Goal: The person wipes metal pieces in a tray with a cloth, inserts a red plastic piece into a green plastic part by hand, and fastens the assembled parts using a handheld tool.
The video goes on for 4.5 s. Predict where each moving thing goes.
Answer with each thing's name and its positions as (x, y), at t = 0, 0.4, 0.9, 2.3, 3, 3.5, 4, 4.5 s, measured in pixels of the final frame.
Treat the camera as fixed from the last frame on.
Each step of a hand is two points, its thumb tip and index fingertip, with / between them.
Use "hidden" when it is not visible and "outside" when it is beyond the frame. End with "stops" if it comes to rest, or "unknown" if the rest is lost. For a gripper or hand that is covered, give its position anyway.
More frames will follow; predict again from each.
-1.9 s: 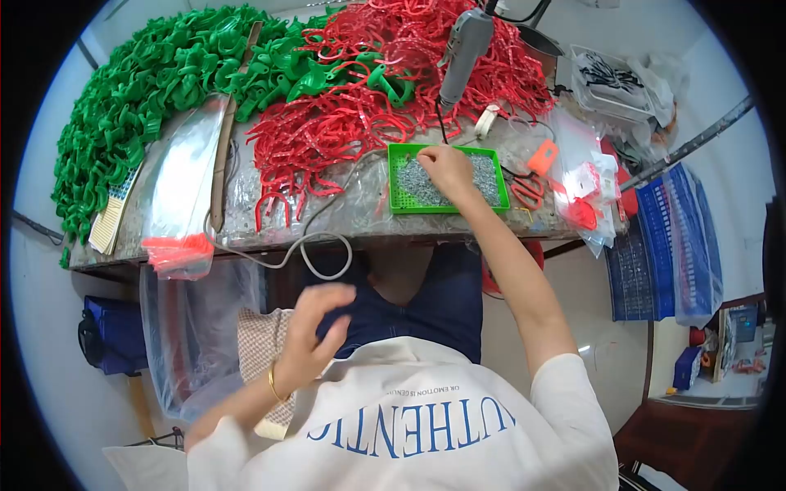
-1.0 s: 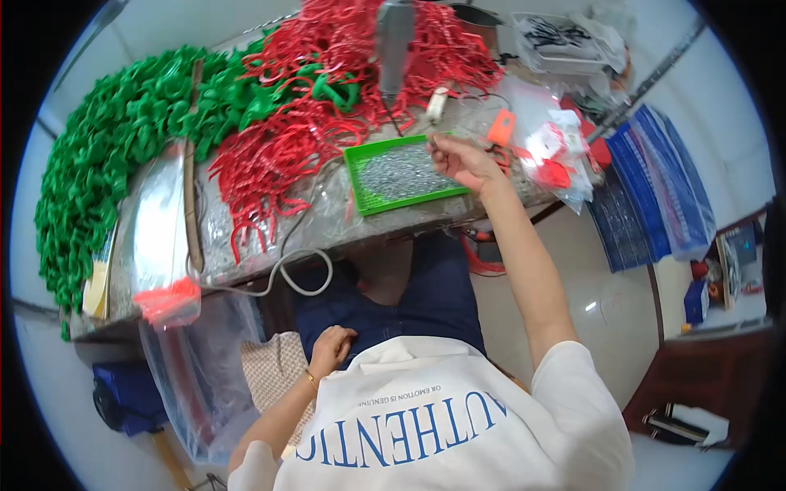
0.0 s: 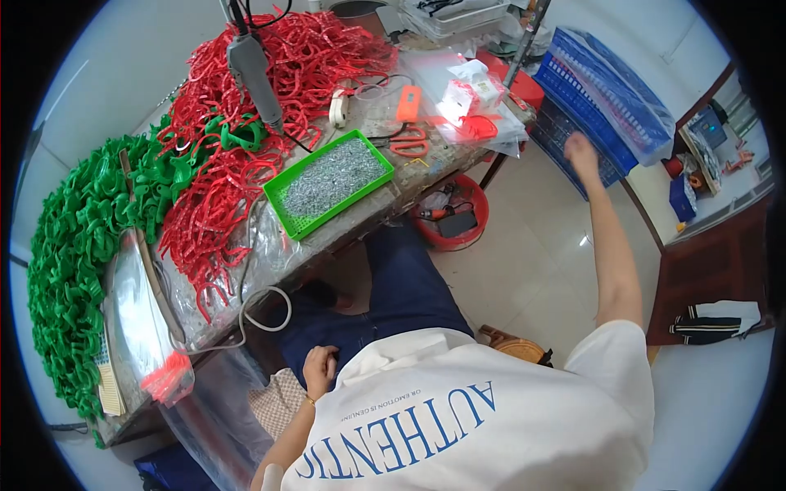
left hand: (330, 356)/(335, 351) (330, 357)/(334, 352) (331, 360)/(335, 354) (330, 359)/(320, 359) unknown
right hand: (569, 146)/(573, 142) (596, 343)/(606, 337) (584, 381)/(597, 375) (526, 346)/(532, 339) (385, 168)/(387, 161) (375, 152)/(378, 146) (367, 157)/(367, 151) (380, 135)/(383, 130)

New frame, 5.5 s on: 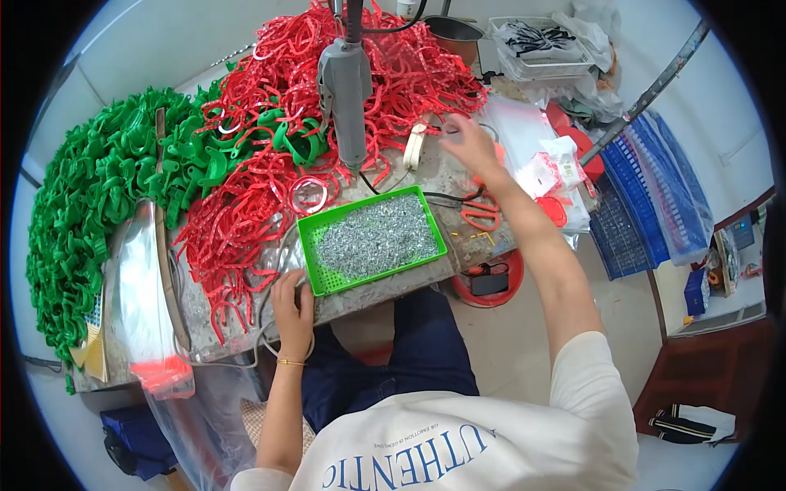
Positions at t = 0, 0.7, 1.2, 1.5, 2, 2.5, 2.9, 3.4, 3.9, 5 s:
white cloth: hidden hidden hidden hidden (592, 120) (386, 298) (430, 304) (375, 246) (357, 236) (341, 270)
left hand: (304, 289)/(300, 273) (307, 287)/(305, 272) (300, 288)/(299, 274) (297, 292)/(296, 278) (315, 312)/(314, 298) (380, 319)/(389, 310) (330, 313)/(322, 300) (315, 282)/(305, 268) stops
right hand: (442, 141)/(453, 115) (516, 143)/(537, 129) (552, 149)/(555, 147) (568, 147)/(571, 147) (612, 126)/(609, 122) (402, 327)/(393, 309) (424, 305)/(431, 300) (386, 252)/(375, 245) (360, 240)/(350, 236) (354, 273)/(343, 272)

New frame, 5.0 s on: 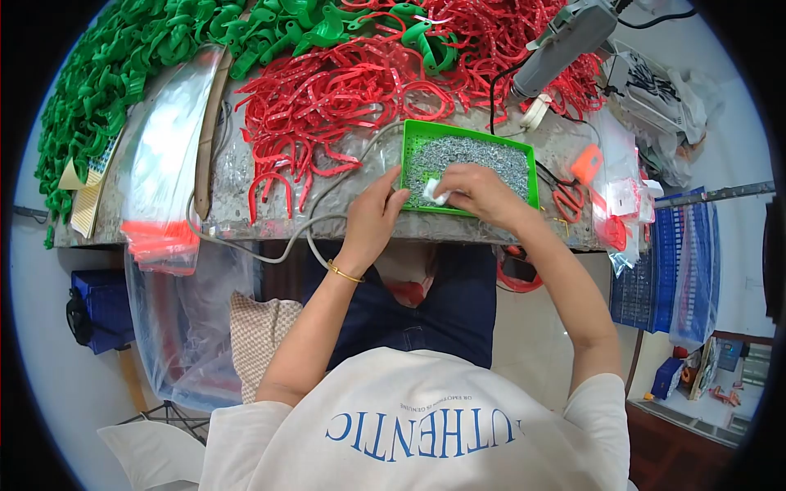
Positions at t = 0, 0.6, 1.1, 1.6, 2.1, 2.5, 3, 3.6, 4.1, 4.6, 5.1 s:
white cloth: (435, 191) (431, 153) (435, 157) (416, 171) (447, 177) (447, 177) (447, 177) (447, 177) (447, 177) (444, 174) (438, 160)
right hand: (451, 199)/(441, 193) (439, 168)/(431, 161) (447, 164)/(441, 155) (423, 176)/(416, 165) (433, 135)/(435, 129) (436, 146)/(436, 140) (439, 146)/(443, 139) (445, 147)/(444, 139) (530, 143)/(526, 142) (469, 182)/(460, 156) (442, 157)/(442, 145)

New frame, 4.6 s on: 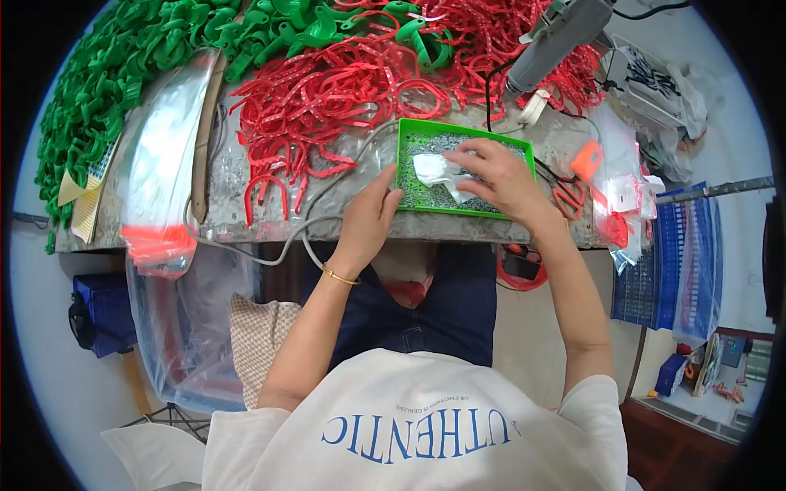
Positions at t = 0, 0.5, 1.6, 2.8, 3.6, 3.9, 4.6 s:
white cloth: (441, 173) (434, 158) (422, 185) (421, 154) (420, 187) (432, 165) (473, 180)
right hand: (465, 180)/(455, 154) (437, 156)/(437, 143) (429, 188)/(423, 179) (423, 158)/(418, 149) (426, 188)/(416, 179) (429, 163)/(421, 154) (474, 188)/(466, 180)

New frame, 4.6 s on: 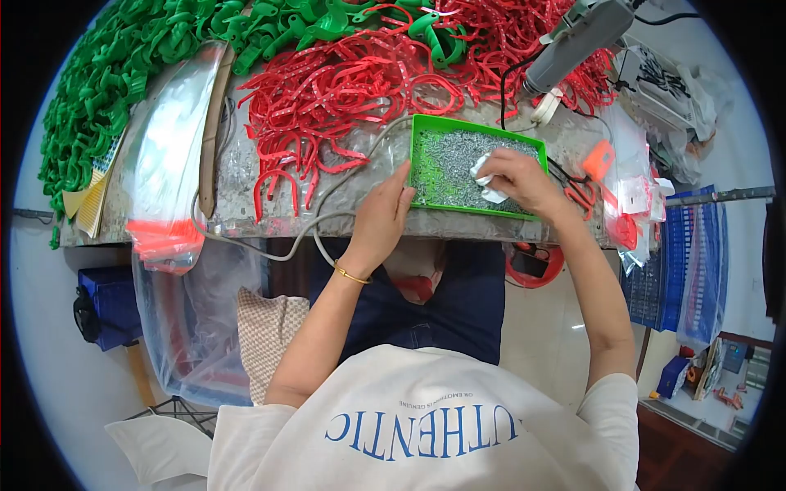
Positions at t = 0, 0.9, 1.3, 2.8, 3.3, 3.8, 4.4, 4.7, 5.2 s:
white cloth: (486, 178) (468, 178) (460, 177) (432, 173) stops
left hand: (410, 190)/(406, 163) (411, 191)/(405, 162) (412, 197)/(406, 161) (359, 182)/(350, 160) unknown
right hand: (488, 187)/(480, 178) (469, 182)/(461, 172) (467, 180)/(458, 171) (443, 184)/(436, 178) unknown

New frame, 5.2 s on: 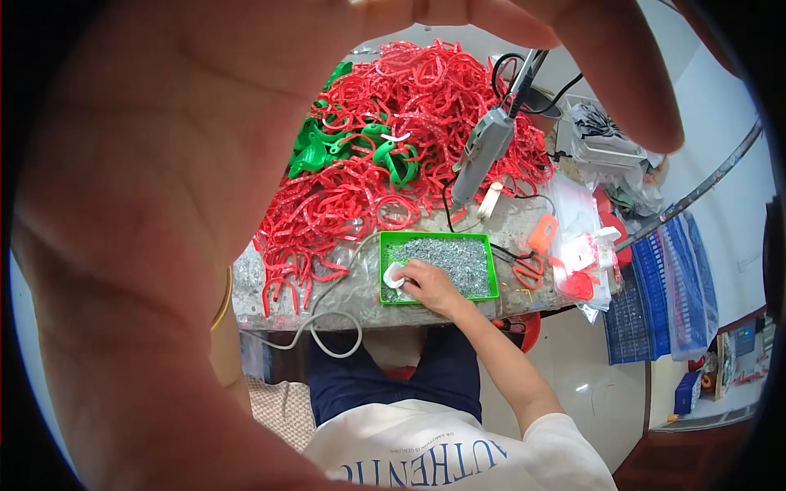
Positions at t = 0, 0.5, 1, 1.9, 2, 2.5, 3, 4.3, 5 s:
white cloth: (394, 275) (394, 275) (393, 275) (399, 261) (416, 264) (419, 271) (418, 267) (408, 275) (396, 288)
right hand: (402, 285)/(397, 277) (402, 285)/(397, 278) (403, 285)/(397, 276) (405, 263)/(401, 257) (418, 265)/(415, 259) (420, 272)/(414, 266) (421, 267)/(414, 260) (413, 279)/(406, 278) (407, 291)/(401, 294)

